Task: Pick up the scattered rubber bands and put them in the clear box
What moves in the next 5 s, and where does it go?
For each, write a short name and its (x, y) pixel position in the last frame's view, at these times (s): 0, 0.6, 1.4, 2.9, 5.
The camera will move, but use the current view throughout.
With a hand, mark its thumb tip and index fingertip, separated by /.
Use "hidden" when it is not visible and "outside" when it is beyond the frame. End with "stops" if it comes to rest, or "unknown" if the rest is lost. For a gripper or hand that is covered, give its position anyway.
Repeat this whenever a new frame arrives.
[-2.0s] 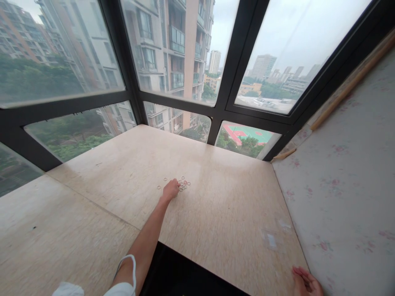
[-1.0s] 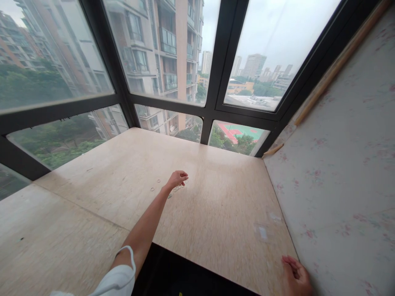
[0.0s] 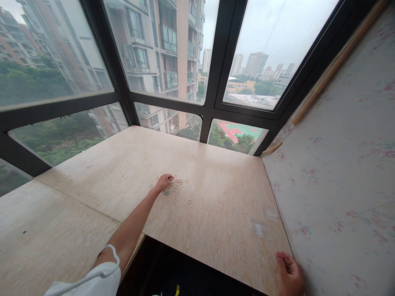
left hand: (173, 179)/(174, 181) (175, 169)/(173, 173) (170, 184)/(170, 178) (151, 192)/(151, 195) (150, 198)/(150, 196)

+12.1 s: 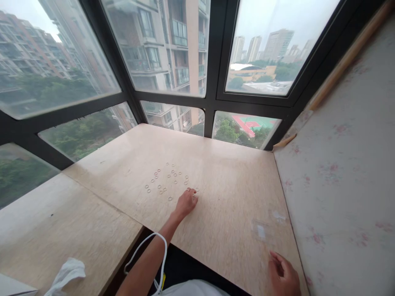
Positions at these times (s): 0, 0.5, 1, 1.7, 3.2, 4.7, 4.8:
left hand: (196, 197)/(196, 194) (183, 178)/(182, 176) (179, 182)/(180, 179) (174, 194)/(174, 193) (182, 215)/(187, 214) (189, 245)/(196, 244) (189, 246)/(196, 245)
right hand: (272, 261)/(271, 253) (272, 259)/(270, 252) (272, 259)/(270, 252) (270, 260)/(270, 253) (241, 252)/(237, 247) (177, 200)/(179, 195) (177, 200)/(179, 195)

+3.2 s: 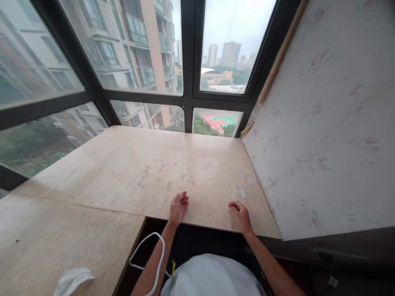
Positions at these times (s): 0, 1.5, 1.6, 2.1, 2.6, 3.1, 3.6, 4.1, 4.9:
yellow rubber band: hidden (174, 185) (173, 185) (177, 190) (210, 184) (235, 192) (243, 188) (239, 192) (239, 192)
left hand: (183, 194)/(186, 193) (194, 216)/(199, 214) (193, 217)/(199, 214) (194, 217)/(199, 214) (198, 213)/(201, 213) (198, 212)/(200, 211) (199, 209)/(200, 209) (198, 208)/(200, 209) (171, 187)/(171, 186)
right hand: (232, 208)/(229, 206) (173, 188)/(174, 184) (173, 188)/(173, 184) (173, 189)/(175, 187) (211, 178)/(209, 183) (234, 184)/(235, 190) (243, 183)/(243, 186) (254, 193)/(254, 192) (249, 203)/(251, 200)

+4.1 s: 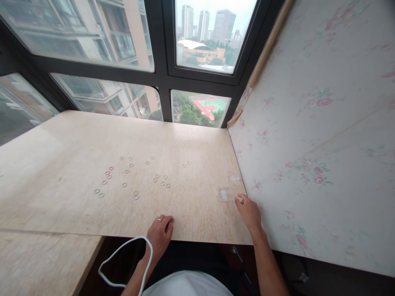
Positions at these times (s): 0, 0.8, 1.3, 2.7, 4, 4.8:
yellow rubber band: (136, 193) (136, 193) (135, 194) (220, 186) hidden hidden
yellow rubber band: (188, 163) (188, 163) (188, 163) (188, 163) (189, 163) (199, 172)
left hand: (170, 222)/(173, 222) (135, 197)/(137, 195) (134, 193)/(134, 196) (222, 185)/(223, 188) (184, 204)/(186, 205) (184, 204)/(186, 206)
right hand: (236, 198)/(236, 195) (230, 209)/(233, 203) (229, 209)/(231, 205) (234, 214)/(231, 211) (188, 165)/(190, 161) (196, 172)/(199, 171)

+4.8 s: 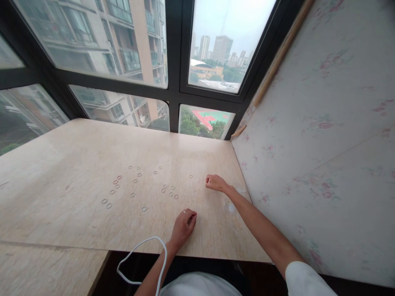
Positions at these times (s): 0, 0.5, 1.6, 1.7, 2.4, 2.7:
yellow rubber band: (206, 183) (236, 197) (228, 206) stops
left hand: (195, 216)/(197, 218) (196, 216)/(197, 218) (196, 215)/(197, 216) (194, 213)/(195, 214) (189, 179)/(190, 176) (192, 176)/(190, 181)
right hand: (205, 183)/(206, 182) (237, 194)/(238, 198) (228, 222)/(225, 224) (225, 227)/(223, 228) (225, 230)/(221, 229) (225, 227)/(221, 226)

